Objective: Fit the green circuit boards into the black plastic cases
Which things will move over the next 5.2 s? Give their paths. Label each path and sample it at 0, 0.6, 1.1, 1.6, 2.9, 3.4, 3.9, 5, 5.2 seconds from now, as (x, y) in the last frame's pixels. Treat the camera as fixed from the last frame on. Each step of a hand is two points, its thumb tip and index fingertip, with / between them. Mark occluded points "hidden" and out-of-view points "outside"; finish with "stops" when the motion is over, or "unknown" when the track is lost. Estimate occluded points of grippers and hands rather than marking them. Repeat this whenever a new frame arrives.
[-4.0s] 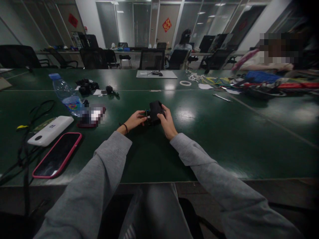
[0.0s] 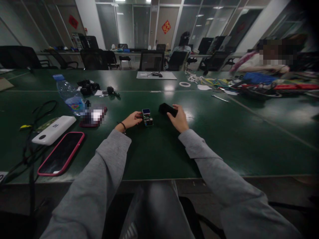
black plastic case: (167, 110) (209, 121) (292, 142) (292, 142) hidden hidden (182, 112) (148, 112) (149, 112)
green circuit board with small screen: (147, 118) (147, 117) (147, 118) (149, 113) hidden hidden (182, 116) (149, 118) (149, 119)
left hand: (142, 120)/(143, 114) (141, 119)/(143, 113) (139, 119)/(142, 113) (138, 105)/(141, 108) (147, 112)/(150, 114) (147, 113)/(149, 115) (147, 110)/(150, 113) (148, 119)/(146, 118) (148, 120)/(146, 118)

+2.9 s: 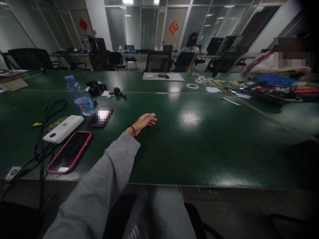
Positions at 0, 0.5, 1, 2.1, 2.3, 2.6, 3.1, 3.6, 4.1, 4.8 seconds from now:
black plastic case: hidden hidden (193, 117) (157, 115) (157, 116) (158, 117) (158, 115) (165, 118) stops
green circuit board with small screen: hidden hidden (190, 120) (155, 121) (155, 121) (156, 122) (157, 118) (159, 115) stops
left hand: (154, 114)/(156, 116) (154, 116)/(156, 117) (153, 113)/(156, 115) (155, 122)/(152, 120) (154, 123)/(152, 121) (154, 122)/(150, 122) (155, 123)/(152, 117) (154, 118)/(154, 113) (152, 116)/(153, 111) (153, 117)/(153, 109)

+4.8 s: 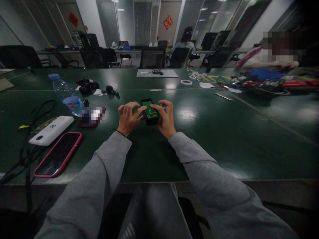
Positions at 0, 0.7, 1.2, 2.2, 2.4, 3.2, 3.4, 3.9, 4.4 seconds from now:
black plastic case: (150, 113) (153, 114) (148, 110) (145, 115) (143, 117) (143, 115) (143, 115) (151, 113) (142, 118)
green circuit board with small screen: (151, 112) hidden hidden hidden (144, 111) (144, 115) (144, 115) hidden hidden
left hand: (144, 115)/(144, 107) (150, 123)/(145, 112) (147, 114)/(145, 112) (140, 104)/(147, 113) (140, 104)/(146, 112) (144, 106)/(145, 109) (143, 106)/(145, 111) (144, 106)/(148, 112) (138, 105)/(145, 112)
right hand: (154, 117)/(152, 106) (150, 123)/(152, 111) (151, 116)/(152, 108) (149, 121)/(145, 109) (145, 124)/(141, 110) (144, 118)/(147, 114) (144, 118)/(146, 115) (153, 119)/(154, 109) (142, 130)/(139, 118)

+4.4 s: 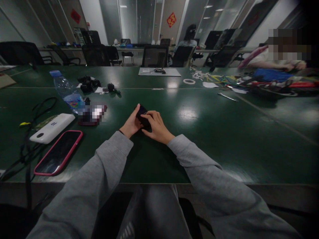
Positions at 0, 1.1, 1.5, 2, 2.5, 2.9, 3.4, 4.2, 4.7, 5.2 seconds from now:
black plastic case: (144, 118) (145, 118) (146, 118) (151, 113) (150, 114) (149, 115) (145, 118) (145, 117) (155, 105) (158, 109)
green circuit board with small screen: hidden (146, 122) (146, 122) (151, 117) (151, 118) (149, 117) (146, 119) (146, 118) (143, 116) (142, 117)
left hand: (140, 104)/(147, 112) (145, 105)/(151, 110) (146, 104)/(150, 110) (150, 114)/(146, 109) (150, 116)/(146, 110) (144, 104)/(150, 110) (136, 104)/(153, 111) (135, 107)/(150, 110) stops
right hand: (144, 129)/(141, 117) (147, 118)/(150, 113) (149, 117)/(151, 113) (154, 113)/(157, 110) (153, 114)/(156, 113) (152, 113)/(155, 115) (148, 116)/(151, 116) (140, 126)/(145, 110) (156, 112)/(163, 99) (159, 110)/(163, 108)

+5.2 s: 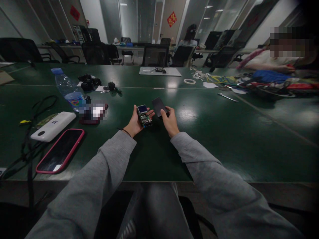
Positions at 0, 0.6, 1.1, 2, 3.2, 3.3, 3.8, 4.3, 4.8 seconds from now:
black plastic case: (160, 108) (152, 112) (151, 112) (151, 110) (154, 110) stops
right hand: (161, 109)/(165, 107) (151, 117)/(155, 109) (153, 114)/(155, 110) (155, 114)/(156, 106) (153, 116)/(157, 104) (152, 116)/(157, 104) (151, 117)/(159, 106) (153, 116)/(162, 103) (154, 116)/(161, 104)

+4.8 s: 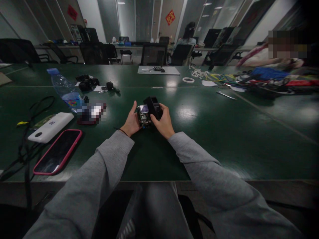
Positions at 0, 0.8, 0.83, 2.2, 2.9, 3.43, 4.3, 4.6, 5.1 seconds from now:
black plastic case: (154, 108) (155, 110) (155, 110) (154, 111) (152, 109) (155, 106) (149, 110) stops
green circuit board with small screen: (145, 116) (145, 116) (145, 116) (138, 111) (138, 111) (138, 111) (138, 111) (138, 111) (141, 111)
left hand: (137, 102)/(152, 107) (144, 107)/(149, 108) (144, 107)/(148, 108) (138, 101)/(143, 104) (136, 100)/(143, 103) (135, 100)/(142, 103) (135, 101)/(144, 103) (134, 101)/(144, 103) (136, 101)/(147, 105)
right hand: (152, 115)/(159, 104) (155, 113)/(160, 104) (155, 113)/(160, 104) (154, 118)/(156, 106) (157, 119)/(154, 104) (154, 114)/(161, 99) (148, 121)/(152, 104) (148, 122)/(151, 104) (150, 121)/(152, 104)

